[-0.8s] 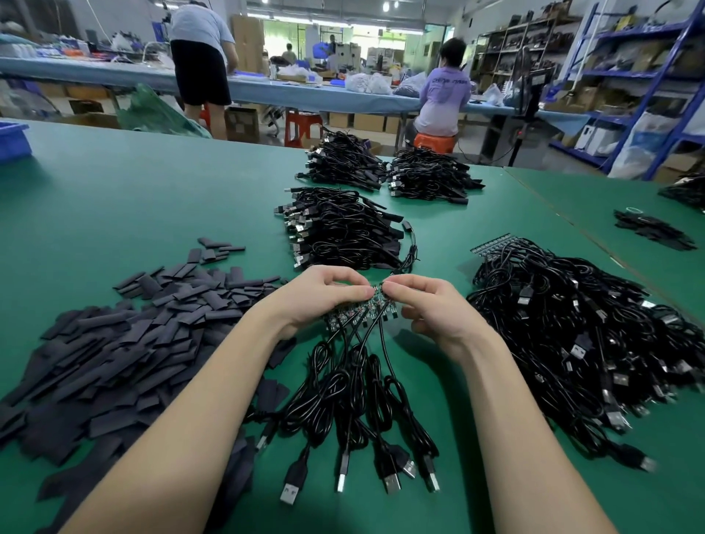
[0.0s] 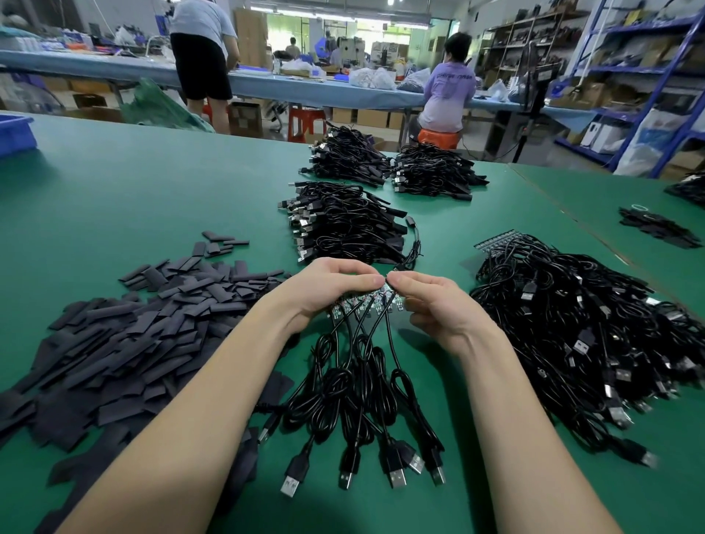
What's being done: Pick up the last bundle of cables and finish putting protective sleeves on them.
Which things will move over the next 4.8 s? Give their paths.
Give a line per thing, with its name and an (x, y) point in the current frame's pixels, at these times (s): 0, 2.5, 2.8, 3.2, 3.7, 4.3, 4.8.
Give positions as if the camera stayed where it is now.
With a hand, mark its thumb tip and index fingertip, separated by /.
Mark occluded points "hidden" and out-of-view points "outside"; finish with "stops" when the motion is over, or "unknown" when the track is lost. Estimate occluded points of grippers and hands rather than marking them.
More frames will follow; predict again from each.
coiled black USB cable: (355, 399) (351, 366) (353, 362) stops
coiled black USB cable: (327, 399) (334, 385) stops
flat black protective sleeve: hidden (423, 240) (431, 244) (430, 245) (430, 246) (425, 253) (422, 256)
left hand: (387, 282)/(387, 282) (391, 278)/(393, 274) (396, 275)/(401, 273) (398, 274)/(404, 273) (393, 274)/(402, 271) (394, 271)/(402, 269) (398, 272)/(398, 266)
right hand: (383, 279)/(379, 281) (419, 244)/(425, 243) (427, 239)/(427, 239) (423, 244)/(420, 246) (425, 245)/(421, 245) (420, 255)/(419, 248) (420, 256)/(415, 251)

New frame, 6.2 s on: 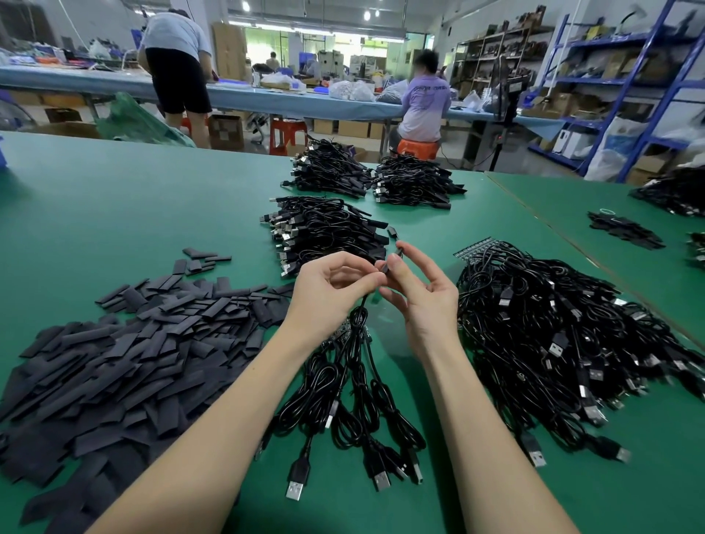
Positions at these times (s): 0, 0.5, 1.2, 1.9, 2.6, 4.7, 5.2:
coiled black USB cable: (346, 352) (347, 353) (380, 283) (334, 208) (329, 207) hidden hidden
flat black protective sleeve: (391, 261) (389, 263) (424, 235) (378, 221) hidden hidden hidden
left hand: (383, 279)/(377, 274) (380, 280)/(378, 272) (379, 284)/(376, 277) (325, 205)/(316, 202) (345, 241)/(348, 242) unknown
right hand: (390, 260)/(395, 244) (386, 259)/(394, 247) (435, 246)/(428, 252) (371, 283)/(364, 291) (371, 289)/(365, 296) (239, 310)/(227, 312) (255, 312)/(243, 317)

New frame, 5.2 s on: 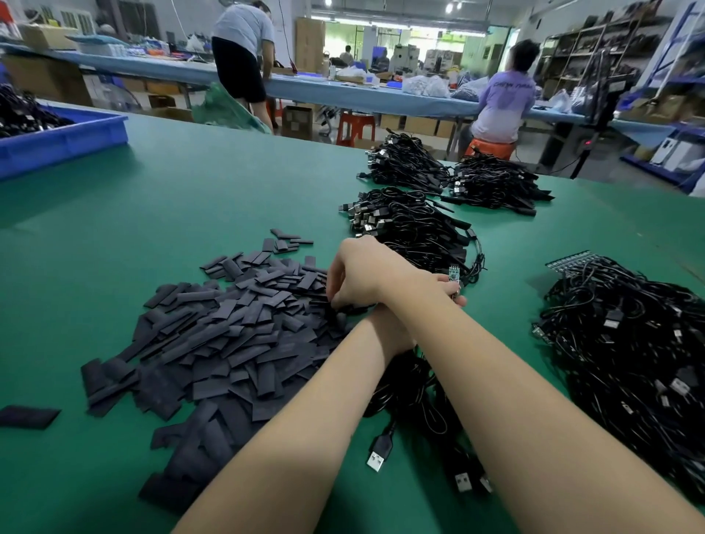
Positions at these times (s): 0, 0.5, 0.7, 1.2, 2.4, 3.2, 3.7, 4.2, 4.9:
bundle of black USB cables on a circuit board strip: (413, 396) (413, 396) (413, 396) (413, 396) (413, 396) (413, 396) (413, 396) (413, 396) (418, 378)
coiled black USB cable: hidden (457, 384) (457, 385) (461, 385) (461, 384) (461, 379) (472, 295) (424, 208) (426, 206)
flat black protective sleeve: (334, 303) (460, 249) (503, 258) (504, 267) (505, 275) (488, 269) (545, 256) (458, 201) (463, 202)
right hand: (342, 297)/(332, 300) (447, 255)/(448, 236) (486, 268)/(491, 255) (486, 274)/(490, 261) (492, 274)/(489, 274) (473, 266)/(486, 251) (550, 250)/(545, 257) (467, 275)/(462, 276) (444, 294)/(449, 291)

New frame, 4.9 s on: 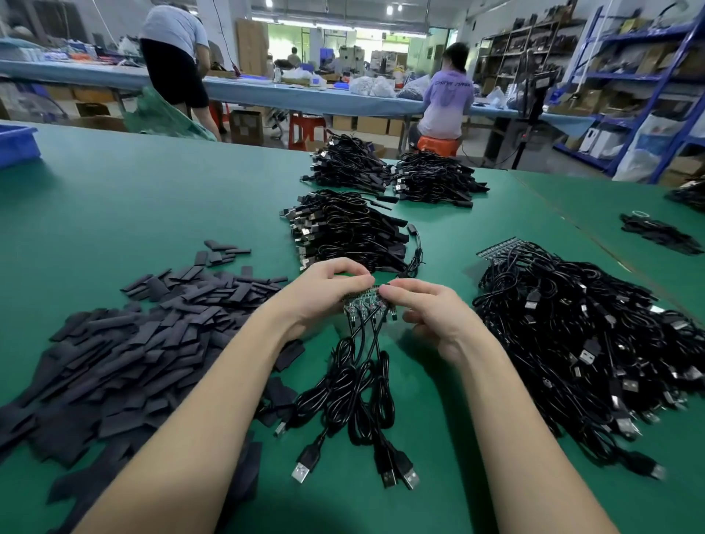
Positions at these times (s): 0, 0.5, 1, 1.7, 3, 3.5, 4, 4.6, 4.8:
coiled black USB cable: (337, 399) (338, 396) (346, 377) (343, 369) (348, 367) (346, 375) stops
flat black protective sleeve: hidden hidden hidden hidden (385, 228) (432, 256) (434, 259) (432, 261) (427, 265)
left hand: (375, 281)/(375, 284) (383, 279)/(387, 281) (376, 288)/(376, 288) (405, 281)/(409, 280) (394, 277)/(400, 273) (401, 281)/(407, 279) (398, 283)/(407, 282) stops
right hand: (374, 292)/(381, 289) (385, 280)/(379, 281) (404, 258)/(407, 259) (408, 254)/(410, 262) (379, 227)/(383, 221) (425, 248)/(427, 246) (421, 251)/(431, 249) (422, 259)/(432, 252) (414, 266)/(426, 255)

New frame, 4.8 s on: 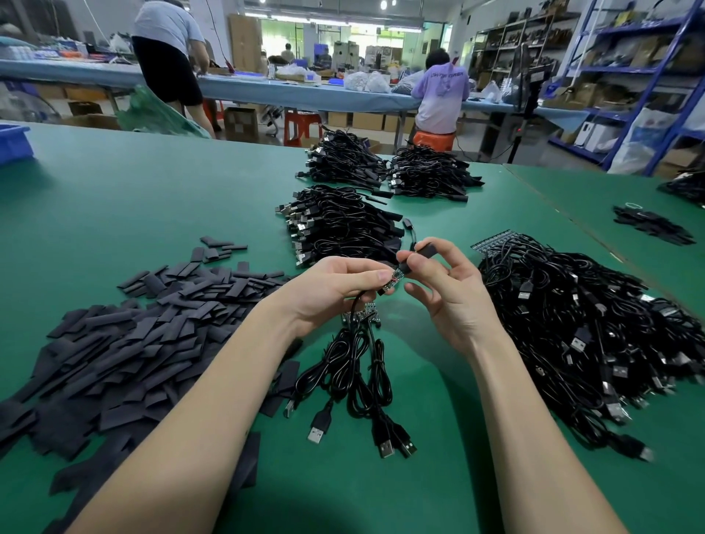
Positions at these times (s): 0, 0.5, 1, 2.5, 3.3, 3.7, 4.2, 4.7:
bundle of black USB cables on a circuit board strip: (355, 378) (355, 378) (355, 378) (355, 378) (361, 373) (372, 385) stops
coiled black USB cable: (342, 367) (344, 357) (344, 352) (340, 201) (341, 200) hidden hidden hidden
flat black protective sleeve: (420, 255) (424, 256) (413, 252) (378, 198) (379, 193) hidden hidden hidden
left hand: (397, 276)/(403, 278) (402, 277)/(395, 272) (402, 273)/(394, 268) (354, 203)/(355, 190) (382, 286)/(386, 284) (375, 275)/(374, 272) (393, 295)/(393, 295) (372, 306)/(381, 311)
right hand: (408, 258)/(419, 247) (417, 255)/(421, 252) (408, 249)/(418, 240) (394, 268)/(386, 277) (377, 270)/(377, 281) (385, 246)/(385, 254) (371, 244)/(374, 253) (308, 281)/(294, 280)

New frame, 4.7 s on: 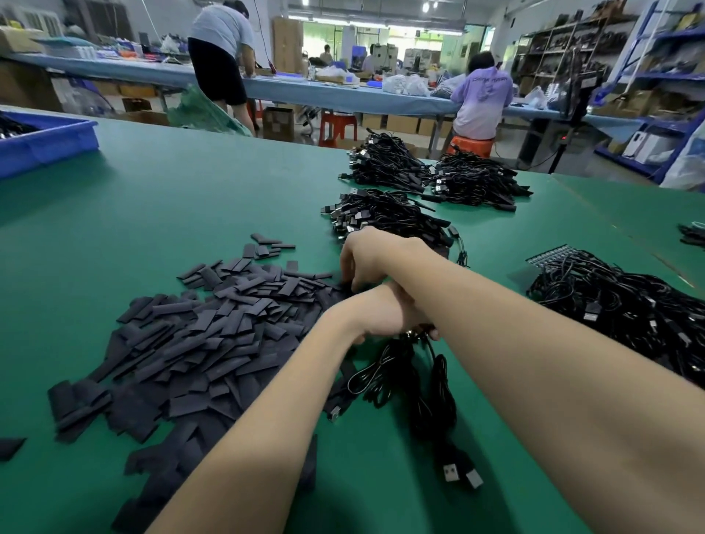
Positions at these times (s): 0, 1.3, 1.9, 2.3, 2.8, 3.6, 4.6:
coiled black USB cable: (386, 369) (392, 341) (390, 338) (389, 329) (390, 330) (391, 326) (432, 322)
flat black protective sleeve: (346, 288) (467, 244) (464, 250) (466, 254) (467, 258) (470, 259) (465, 247)
left hand: (431, 316)/(438, 323) (441, 277)/(442, 277) (440, 279)/(444, 277) (442, 268)/(434, 266) (439, 282)/(439, 270) (443, 279)/(442, 274) (442, 312)/(439, 297)
right hand: (357, 285)/(344, 283) (470, 239)/(463, 234) (464, 245)/(463, 237) (459, 259)/(460, 246) (451, 263)/(455, 255) (465, 261)/(461, 254) (468, 244)/(467, 235)

